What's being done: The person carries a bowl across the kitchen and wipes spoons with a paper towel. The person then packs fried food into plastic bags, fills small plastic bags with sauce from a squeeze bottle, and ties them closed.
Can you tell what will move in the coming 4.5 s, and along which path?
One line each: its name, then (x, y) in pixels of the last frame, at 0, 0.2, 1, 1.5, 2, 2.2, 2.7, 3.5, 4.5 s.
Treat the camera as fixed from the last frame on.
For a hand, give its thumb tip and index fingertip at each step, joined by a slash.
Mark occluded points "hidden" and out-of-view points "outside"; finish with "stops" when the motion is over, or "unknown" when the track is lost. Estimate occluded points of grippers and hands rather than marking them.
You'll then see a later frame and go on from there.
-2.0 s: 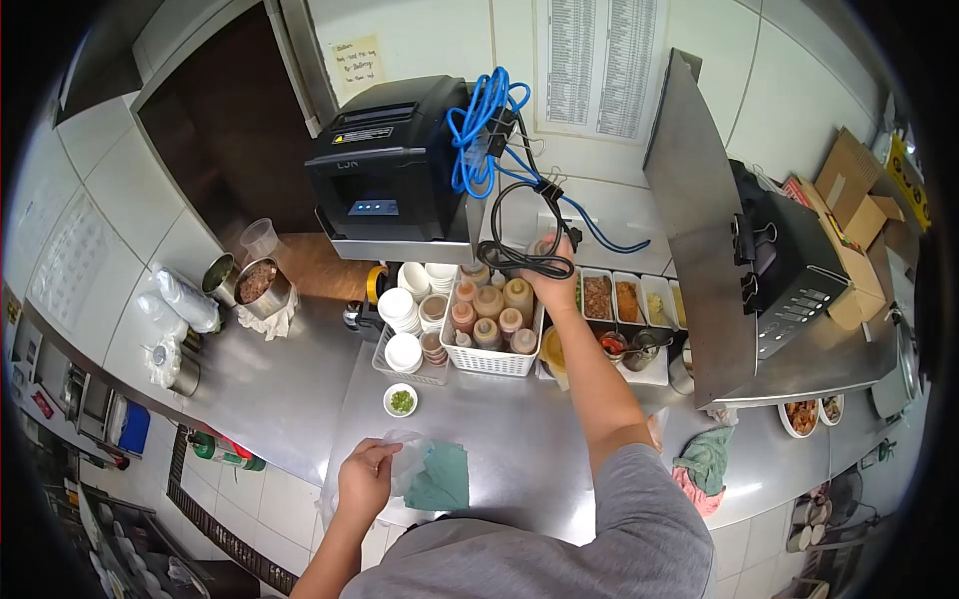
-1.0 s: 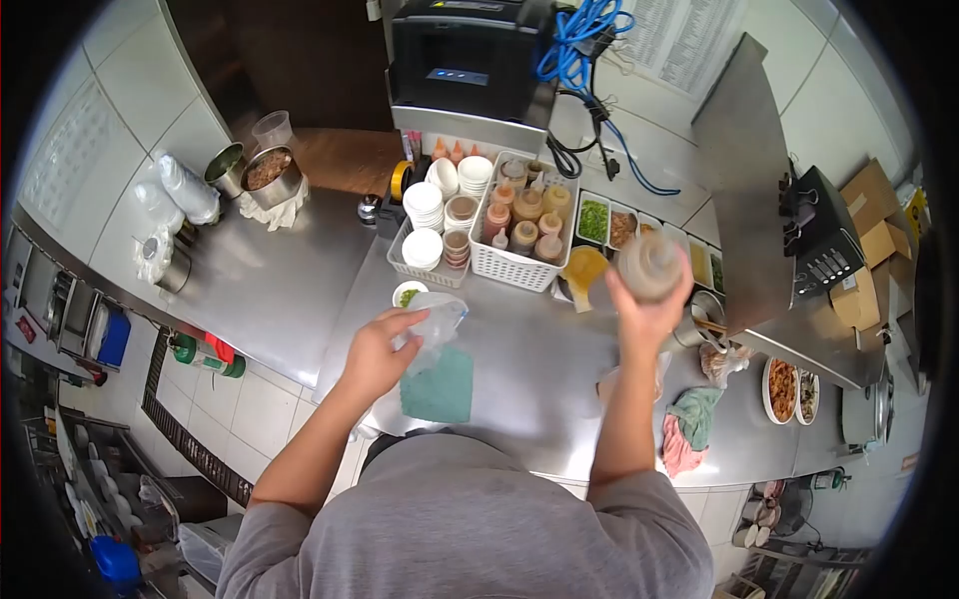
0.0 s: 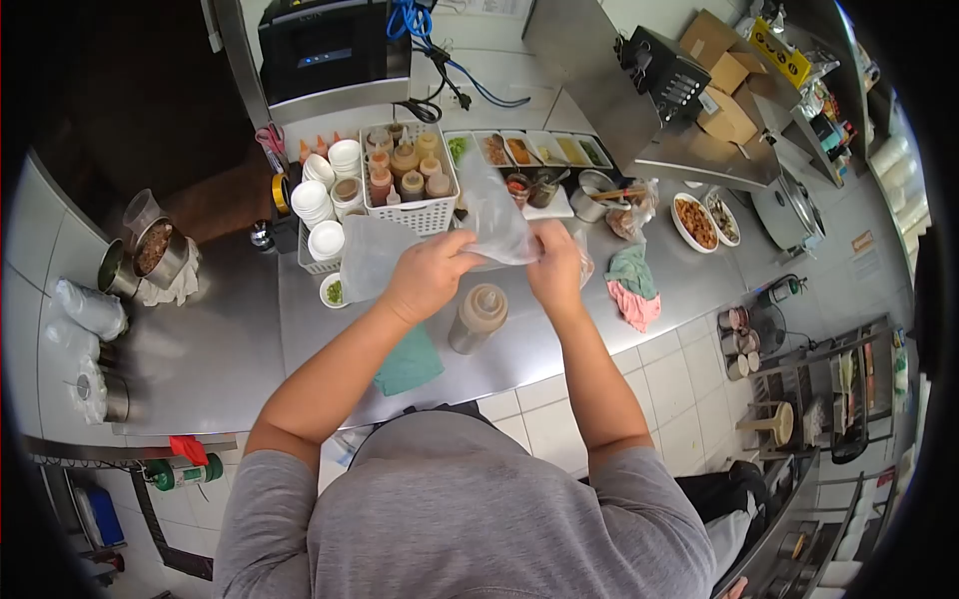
large squeeze bottle of brown sauce: (478, 317) (478, 317) (531, 331) (525, 269) (575, 218) (588, 179) (557, 95) (548, 90) (574, 258)
small clear plastic bag: (493, 210) (486, 249) (466, 252) (474, 167) (470, 179) (469, 132) (499, 190) (498, 195) (462, 239)
small clear plastic bag: (372, 255) (373, 302) (388, 322) (385, 274) (390, 285) (401, 273) (435, 239) (444, 237) (419, 311)
left hand: (456, 265)/(474, 252) (446, 278)/(461, 254) (462, 304)/(476, 268) (485, 265)/(488, 217) (509, 253)/(496, 194) (537, 205)/(528, 144) (541, 156)/(513, 115) (545, 149)/(519, 113) (441, 232)/(445, 207)
right hand: (520, 259)/(529, 234) (501, 323)/(526, 292) (534, 327)/(528, 331) (599, 292)/(540, 240) (547, 236)/(585, 191) (545, 190)/(577, 152) (522, 122)/(557, 81) (514, 115)/(546, 75) (610, 261)/(590, 254)

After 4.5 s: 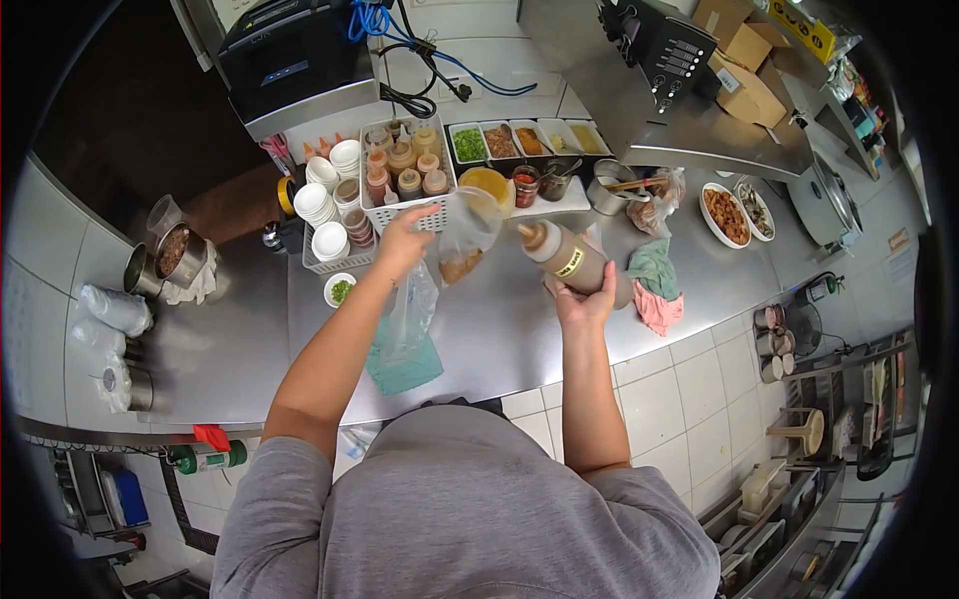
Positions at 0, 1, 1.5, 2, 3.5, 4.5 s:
large squeeze bottle of brown sauce: (572, 259) (601, 337) (592, 339) (603, 308) (578, 108) (594, 244)
small clear plastic bag: (408, 314) (467, 332) (475, 306) (459, 250) (453, 237) (485, 256)
left hand: (430, 232)/(434, 207) (498, 342)/(499, 332) (523, 341)/(544, 301) (534, 319)/(554, 262) (529, 198)/(516, 134) (480, 284)/(486, 224)
right hand: (615, 261)/(597, 253) (641, 333)/(623, 322) (607, 333)/(600, 327) (610, 302)/(593, 286) (501, 153)/(545, 94) (605, 233)/(616, 219)

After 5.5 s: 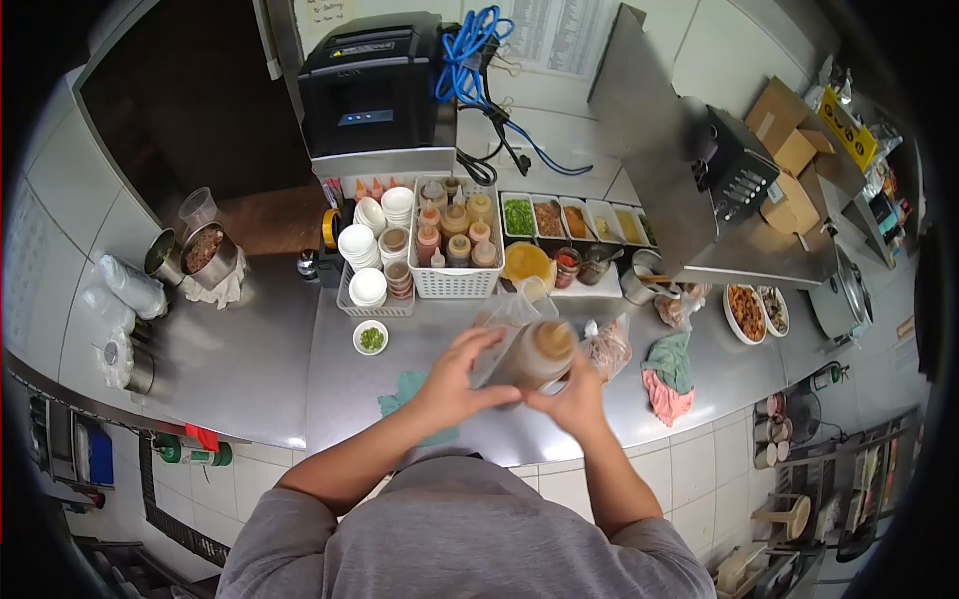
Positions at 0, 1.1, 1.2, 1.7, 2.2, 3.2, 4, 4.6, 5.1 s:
large squeeze bottle of brown sauce: (536, 356) (478, 177) stops
small clear plastic bag: (527, 304) (527, 304) (527, 304) (527, 304) (527, 304) (527, 304) (527, 304) (527, 304) (501, 300)
small clear plastic bag: (494, 332) (441, 319) (467, 338) (416, 410) (449, 436) (547, 406) (535, 401) stops
left hand: (510, 392)/(499, 336) (418, 336)/(420, 287) (446, 356)/(450, 298) (451, 370)/(458, 356) (424, 419)/(436, 418) (557, 389)/(555, 393) (541, 386)/(539, 379) (534, 383)/(533, 388) (512, 332)/(491, 298)
right hand: (521, 389)/(549, 337) (476, 306)/(482, 260) (460, 336)/(463, 296) (406, 379)/(386, 352) (441, 472)/(433, 473) (556, 393)/(558, 386) (542, 384)/(547, 380) (540, 398)/(540, 386) (507, 319)/(506, 311)

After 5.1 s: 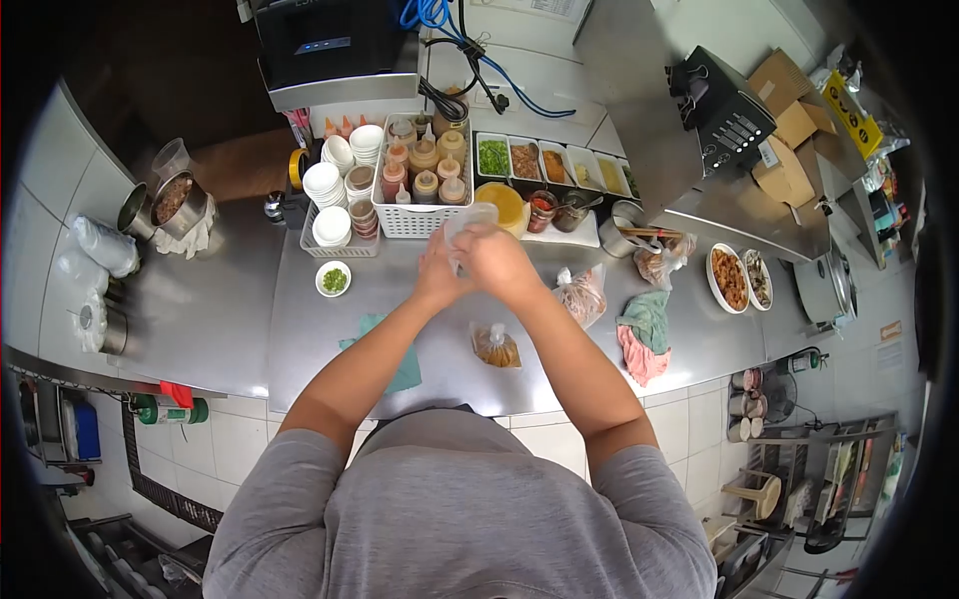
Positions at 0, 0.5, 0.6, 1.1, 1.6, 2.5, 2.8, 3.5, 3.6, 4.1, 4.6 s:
small clear plastic bag: (468, 240) (481, 296) (490, 284) (502, 330) (483, 339) (455, 351) (455, 358) (487, 356) (518, 351) (694, 291) (709, 277)
small clear plastic bag: (494, 347) (494, 347) (494, 347) (494, 347) (494, 347) (494, 347) (494, 347) (494, 347) (494, 347) (519, 325) (584, 288)
left hand: (479, 274)/(458, 238) (482, 298)/(479, 299) (473, 279)/(472, 275) (505, 345)/(509, 338) (452, 305)/(456, 300) (451, 327)/(451, 334) (451, 340)/(453, 340) (477, 342)/(477, 343) (501, 337)/(500, 334) (532, 305)/(526, 303) (599, 271)/(596, 268)
right hand: (469, 256)/(468, 248) (510, 291)/(508, 285) (512, 297)/(512, 301) (498, 299)/(498, 299) (462, 331)/(460, 320) (456, 335)/(459, 327) (455, 344)/(459, 341) (479, 362)/(481, 350) (513, 362)/(513, 351) (689, 303)/(696, 294) (583, 280)/(584, 271)

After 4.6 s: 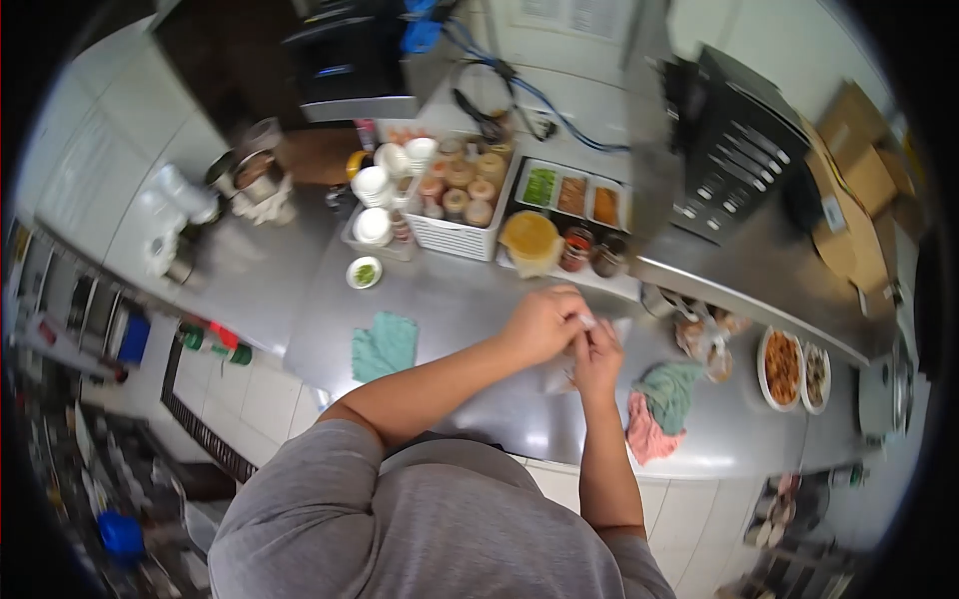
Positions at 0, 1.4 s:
left hand: (584, 322)/(582, 318) (42, 401)/(43, 406)
right hand: (573, 329)/(577, 319) (155, 210)/(156, 204)

